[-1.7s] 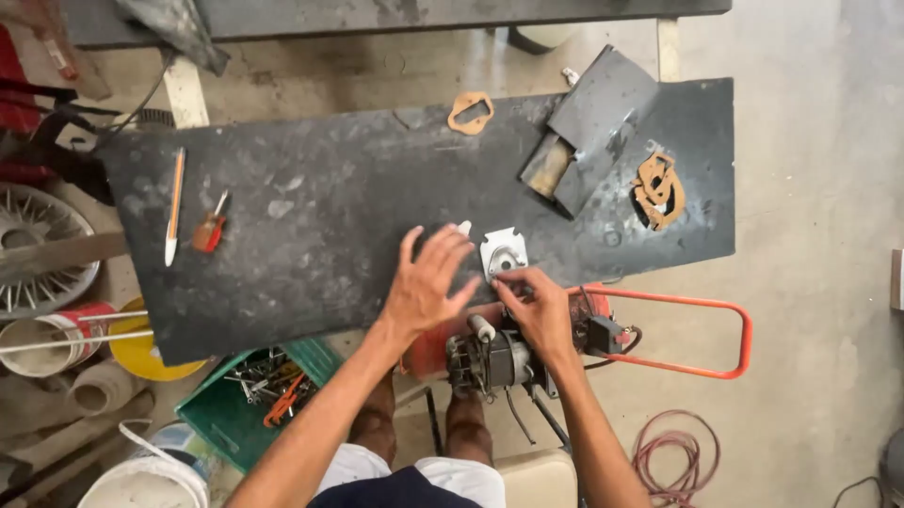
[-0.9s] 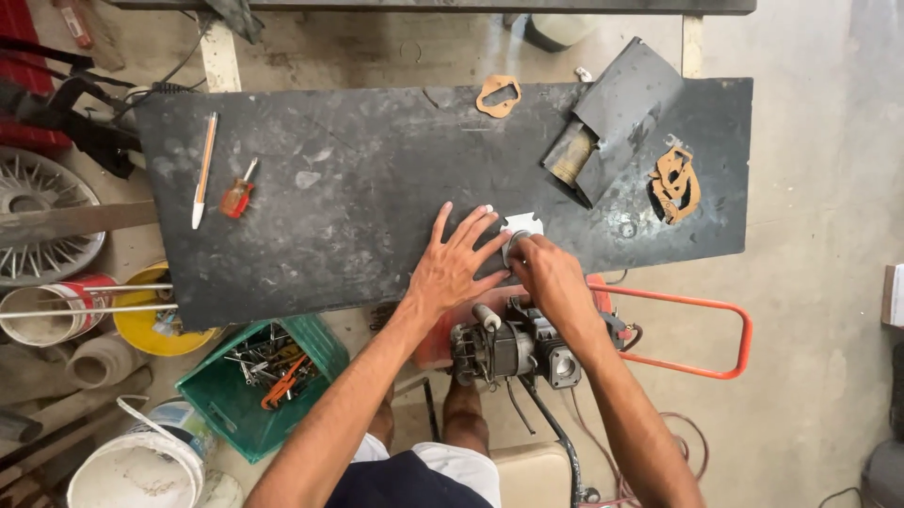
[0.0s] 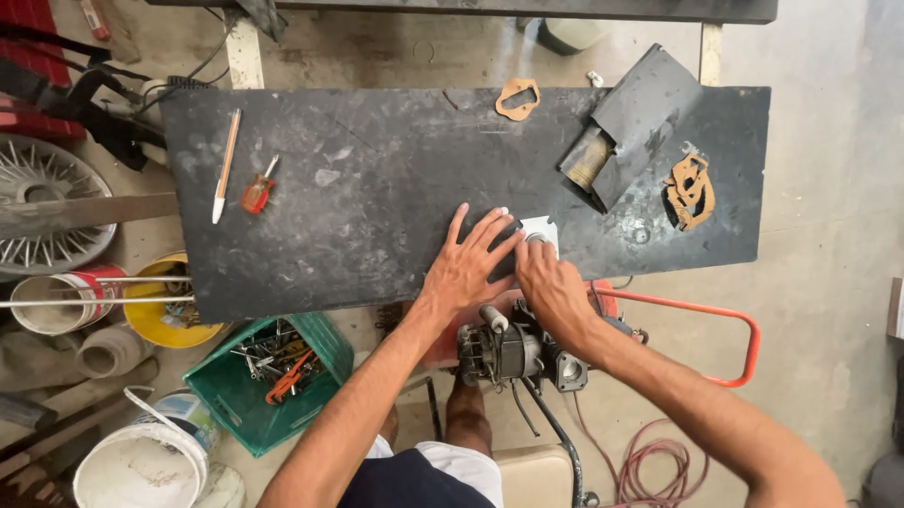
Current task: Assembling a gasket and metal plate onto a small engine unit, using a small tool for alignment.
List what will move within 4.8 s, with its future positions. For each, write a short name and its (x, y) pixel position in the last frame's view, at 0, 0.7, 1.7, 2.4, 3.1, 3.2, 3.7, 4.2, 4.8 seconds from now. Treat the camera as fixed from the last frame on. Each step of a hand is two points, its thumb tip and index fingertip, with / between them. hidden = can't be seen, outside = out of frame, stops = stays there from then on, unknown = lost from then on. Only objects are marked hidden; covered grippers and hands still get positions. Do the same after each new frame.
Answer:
square silver metal valve plate: (538, 237) (540, 235) (546, 230) (548, 229) (522, 230) (518, 227) (532, 217) (543, 220) (543, 220)
stubby red-handled screwdriver: (258, 190) (258, 190) (258, 190) (258, 190) (258, 190) (258, 190) (258, 190) (258, 190) (309, 169)
left hand: (515, 272)/(522, 232) (516, 271)/(525, 228) (515, 269)/(528, 221) (513, 267)/(530, 222) (505, 269)/(517, 229) (505, 267)/(516, 226) (512, 264)/(521, 222) (518, 260)/(517, 212) (338, 133)/(328, 125)
right hand: (527, 263)/(527, 257) (520, 257)/(533, 263) (525, 259)/(527, 252) (520, 247)/(520, 249) (492, 251)/(501, 250) (496, 248)/(501, 251) (509, 238)/(520, 223) (541, 255)/(560, 253) (618, 159)/(642, 145)

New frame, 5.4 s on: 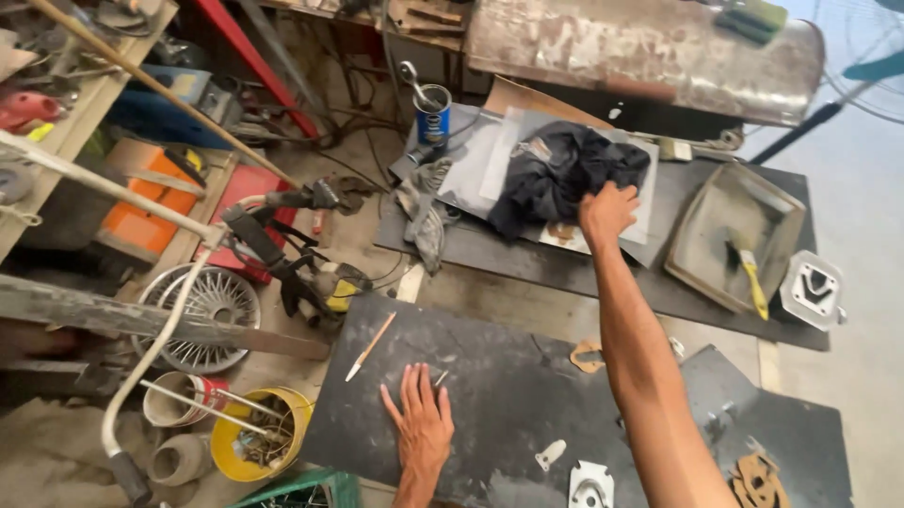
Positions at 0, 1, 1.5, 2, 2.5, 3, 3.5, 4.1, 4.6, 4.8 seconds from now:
square silver metal valve plate: (590, 488) (590, 488) (590, 488) (580, 456) (587, 472) (571, 502) (498, 426) (501, 412) outside outside
stubby red-handled screwdriver: (438, 382) outside outside outside outside (632, 494) (554, 436) (547, 414) outside outside
dark navy cloth: (568, 172) (532, 418) (509, 408) (509, 408) (509, 408) (509, 408) (509, 408) (493, 399) outside outside
left hand: (445, 394)/(424, 368) (376, 507)/(369, 496) outside (601, 464)/(552, 433) (601, 489)/(565, 443) outside/(566, 466) (459, 427)/(455, 412) (475, 467)/(503, 434) outside outside
right hand: (591, 197)/(605, 195) (445, 481)/(469, 460) outside outside outside (593, 490)/(611, 487) (525, 431)/(536, 435) (519, 413)/(532, 414) outside outside

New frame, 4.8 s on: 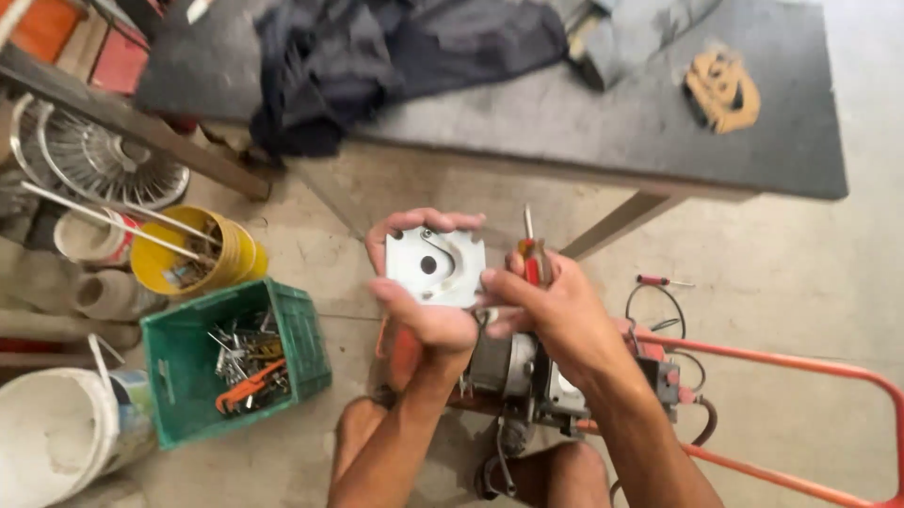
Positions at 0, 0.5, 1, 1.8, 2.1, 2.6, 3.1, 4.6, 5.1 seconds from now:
square silver metal valve plate: (435, 267) outside outside outside outside outside outside outside outside
stubby red-handled screwdriver: (534, 258) outside outside outside outside outside outside outside outside
left hand: (362, 290)/(409, 217) (447, 478)/(510, 502) outside outside outside outside outside outside outside
right hand: (485, 272)/(514, 278) outside outside outside outside outside outside outside outside

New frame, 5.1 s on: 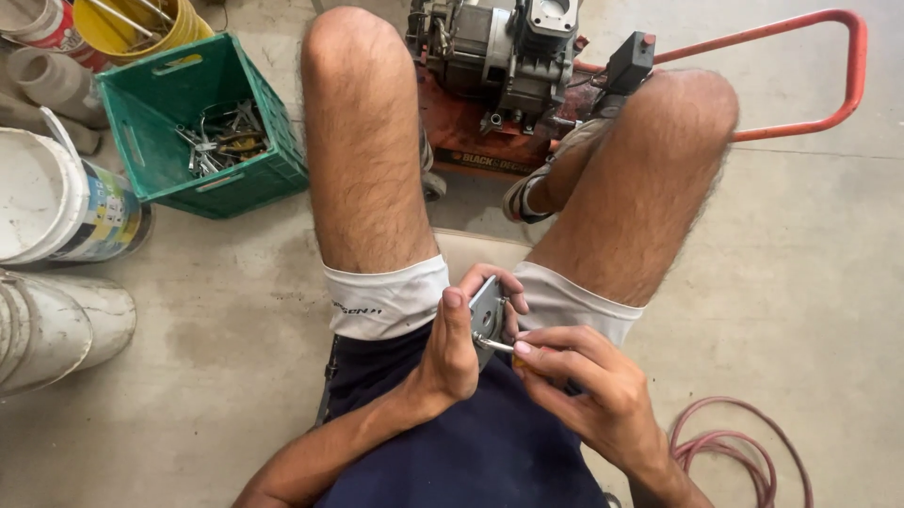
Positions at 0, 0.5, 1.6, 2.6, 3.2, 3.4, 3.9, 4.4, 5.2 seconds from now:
square silver metal valve plate: (486, 320) (479, 317) (485, 341) (487, 342) (484, 324) stops
stubby red-handled screwdriver: (520, 360) (542, 359) (531, 376) (522, 355) (513, 305) (513, 304) (512, 304) (505, 304) (501, 300)
left hand: (447, 294)/(519, 288) (444, 331)/(514, 287) (471, 398)/(515, 304) (461, 285)/(523, 323) (482, 258)/(518, 318) (480, 258)/(525, 310) (481, 256)/(519, 319) stops
right hand: (524, 380)/(519, 351) (525, 383)/(523, 359) (532, 378)/(531, 381) (507, 372)/(539, 340) (500, 310)/(527, 288) (497, 312)/(524, 288) (497, 312)/(524, 290) (504, 313)/(515, 289) (515, 303)/(512, 280)

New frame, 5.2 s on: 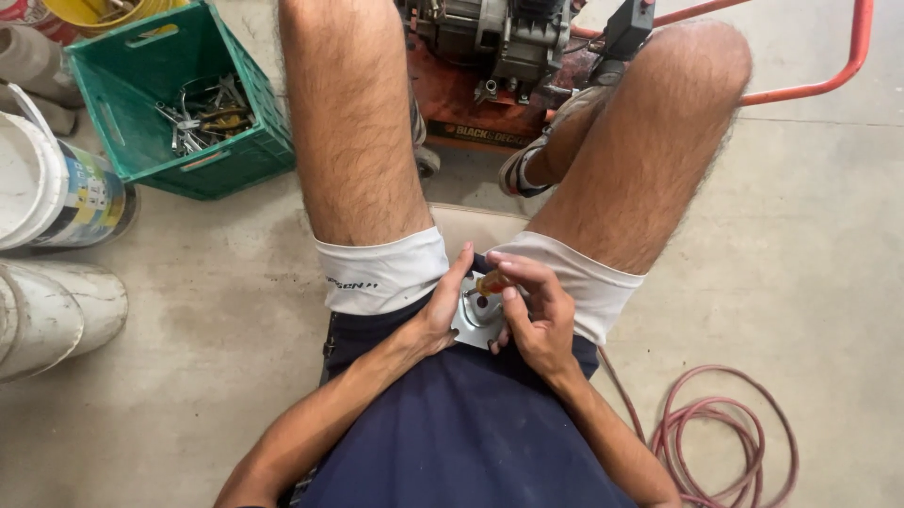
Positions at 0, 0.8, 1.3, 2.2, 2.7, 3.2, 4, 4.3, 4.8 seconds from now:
stubby red-handled screwdriver: (493, 284) (490, 282) (494, 293) (500, 313) (498, 313) (513, 309) (555, 322) (548, 320) (542, 322)
left hand: (466, 241)/(513, 305) (463, 234)/(503, 265) (463, 243)/(500, 289) (480, 242)/(504, 266) (479, 244)/(500, 266) (480, 239)/(511, 280) (494, 280)/(510, 291) (509, 305)/(517, 294) (511, 310)/(516, 291)
right hand: (507, 286)/(503, 263) (479, 292)/(485, 263) (467, 309)/(477, 291) (470, 305)/(476, 301) (471, 306)/(470, 297) (481, 305)/(480, 290) (516, 312)/(517, 302) (515, 313)/(517, 289) (506, 319)/(509, 287)

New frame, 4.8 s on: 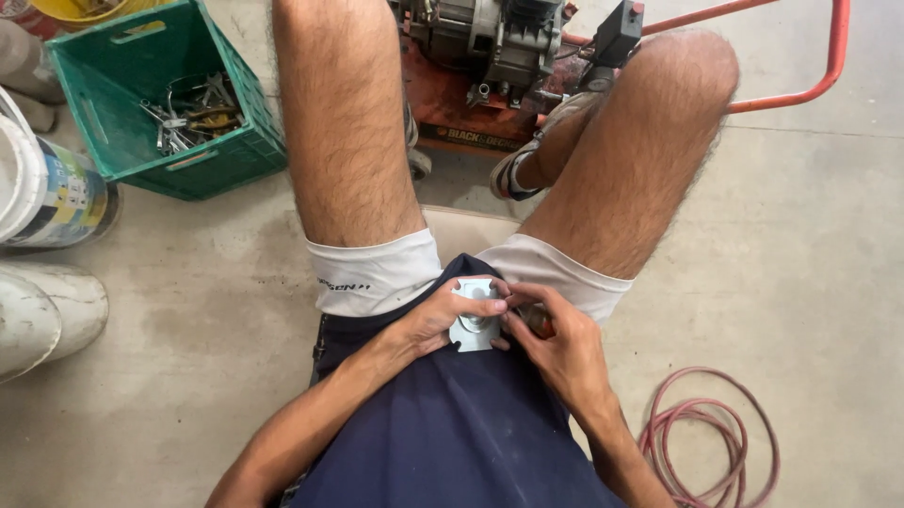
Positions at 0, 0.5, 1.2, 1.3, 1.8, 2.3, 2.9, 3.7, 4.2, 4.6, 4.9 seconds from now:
stubby red-handled screwdriver: (540, 323) (624, 184) hidden hidden hidden hidden hidden hidden hidden hidden hidden
left hand: (509, 311)/(513, 293) (509, 311)/(510, 293) (497, 302)/(499, 290) (496, 302)/(498, 291) (505, 304)/(504, 287) (505, 305)/(505, 288) (492, 301)/(497, 289) stops
right hand: (504, 320)/(507, 288) (554, 171)/(565, 159) (578, 214)/(574, 205) (581, 215)/(577, 205) (578, 227)/(570, 206) (574, 220)/(568, 199) (531, 50)/outside (533, 52)/outside stops

